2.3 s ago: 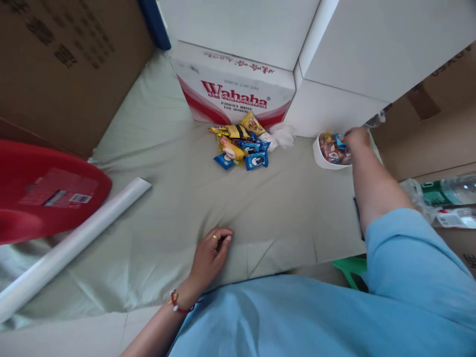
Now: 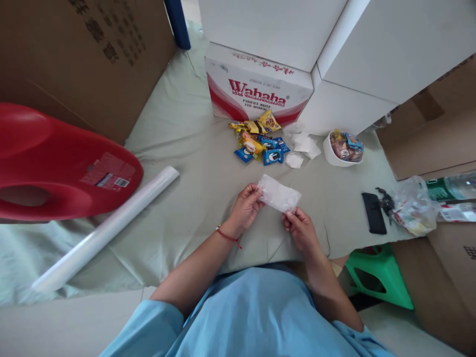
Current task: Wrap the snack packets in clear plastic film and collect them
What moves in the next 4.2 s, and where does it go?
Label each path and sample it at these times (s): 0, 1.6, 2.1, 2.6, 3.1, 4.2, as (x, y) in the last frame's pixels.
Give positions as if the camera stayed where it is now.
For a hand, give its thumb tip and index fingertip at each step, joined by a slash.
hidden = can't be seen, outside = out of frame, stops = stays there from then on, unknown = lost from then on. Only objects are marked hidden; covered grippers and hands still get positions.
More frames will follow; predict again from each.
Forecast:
clear plastic film sheet: (279, 194) (295, 204) (284, 192) (266, 190) (268, 205) (266, 206)
left hand: (264, 191)/(259, 193) (264, 191)/(265, 195) (258, 183)/(256, 194) (242, 175)/(244, 180) (236, 172)/(235, 178) (242, 185)/(227, 169)

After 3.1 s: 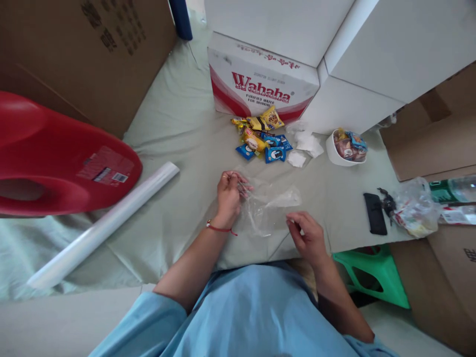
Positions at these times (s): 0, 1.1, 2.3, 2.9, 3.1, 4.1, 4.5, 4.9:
left hand: (237, 170)/(236, 176) (243, 183)/(228, 166) (244, 223)/(260, 185) (243, 219)/(256, 180) (245, 220)/(258, 181) (243, 210)/(256, 179) (244, 192)/(249, 172) (256, 195)/(256, 179)
right hand: (286, 225)/(278, 217) (300, 217)/(293, 213) (289, 192)/(281, 191) (301, 237)/(289, 228) (289, 210)/(286, 186) (250, 253)/(237, 241) (241, 265)/(230, 244) (242, 262)/(232, 243)

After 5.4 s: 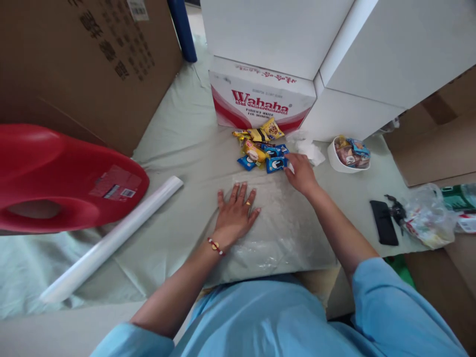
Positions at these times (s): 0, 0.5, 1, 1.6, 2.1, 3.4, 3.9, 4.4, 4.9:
clear plastic film sheet: (277, 223) (277, 223) (277, 223) (277, 223) (277, 223) (268, 206) (266, 208) (264, 206) (259, 217)
yellow snack packet: (255, 153) (255, 153) (264, 197) (263, 214) (265, 213) (265, 213) (265, 213) (265, 213) (259, 212)
left hand: (258, 209)/(255, 190) (257, 208)/(255, 191) (255, 207)/(255, 193) (251, 205)/(253, 190) (231, 230)/(246, 219) (230, 209)/(228, 220) (232, 204)/(223, 189) (240, 201)/(237, 191) (230, 208)/(229, 209)
right hand: (285, 169)/(281, 159) (268, 165)/(271, 150) (275, 203)/(270, 197) (266, 224)/(260, 211) (284, 242)/(280, 221) (299, 202)/(296, 206) (269, 186)/(267, 168) (265, 189)/(262, 189) (261, 233)/(251, 225)

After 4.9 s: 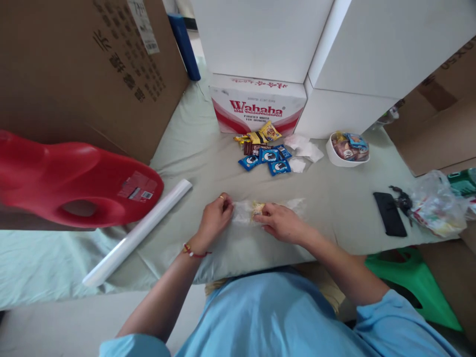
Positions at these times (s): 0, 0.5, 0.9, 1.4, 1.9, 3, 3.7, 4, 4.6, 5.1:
clear plastic film sheet: (259, 210) (273, 206) (269, 208) (253, 206) (267, 215) hidden (340, 146) hidden hidden hidden
yellow snack packet: (261, 208) (262, 205) (263, 207) (252, 206) (267, 216) hidden (340, 147) (337, 146) (343, 143) (340, 142)
left hand: (234, 205)/(233, 206) (265, 219)/(272, 208) (266, 224)/(272, 211) (236, 228)/(244, 229) (262, 215)/(258, 204) (245, 223)/(250, 222) (244, 222)/(250, 222) (245, 223)/(251, 222) (244, 223)/(250, 223) (242, 221)/(247, 222)
right hand: (263, 227)/(253, 220) (277, 219)/(272, 214) (281, 204)/(284, 206) (245, 218)/(253, 202) (275, 207)/(269, 203) unknown

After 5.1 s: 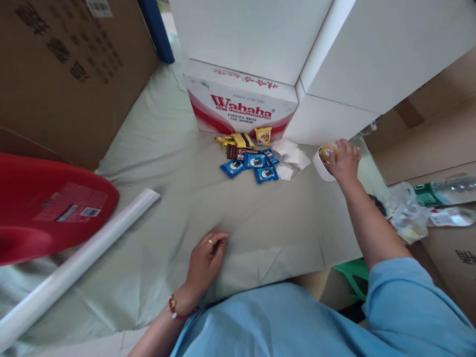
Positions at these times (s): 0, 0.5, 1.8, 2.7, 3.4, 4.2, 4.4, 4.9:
clear plastic film sheet: (297, 158) (297, 157) (286, 252) (267, 224) (262, 225) (280, 213) (271, 215) (266, 227)
left hand: (224, 239)/(230, 239) (245, 218)/(247, 220) (241, 200)/(255, 211) (256, 236)/(262, 219) (243, 210)/(246, 210) (243, 211)/(245, 208) (235, 203)/(235, 207) (231, 234)/(229, 245)
right hand: (330, 152)/(329, 146) (306, 159)/(304, 158) (283, 219)/(280, 218) (284, 209)/(284, 211) (288, 214)/(288, 213) (315, 215)/(316, 214) (305, 246)/(304, 246) (301, 245)/(292, 236)

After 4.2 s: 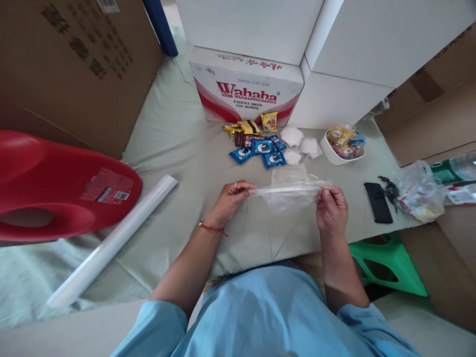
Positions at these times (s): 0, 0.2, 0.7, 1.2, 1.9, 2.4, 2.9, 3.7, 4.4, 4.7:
clear plastic film sheet: (289, 190) (281, 192) (276, 203) (282, 201) (276, 200) (279, 208) (266, 210) stops
left hand: (253, 192)/(255, 189) (246, 186)/(246, 189) (244, 212)/(242, 223) (257, 211)/(269, 204) (236, 218)/(236, 205) (258, 199)/(259, 189) (259, 206)/(255, 186) stops
right hand: (324, 192)/(325, 193) (315, 221)/(313, 222) (310, 222)/(302, 215) (288, 184)/(288, 188) (245, 225)/(240, 214) (239, 237)/(234, 221) (273, 182)/(267, 182) (246, 139)/(246, 134) (239, 144)/(238, 133) (250, 136)/(250, 126)

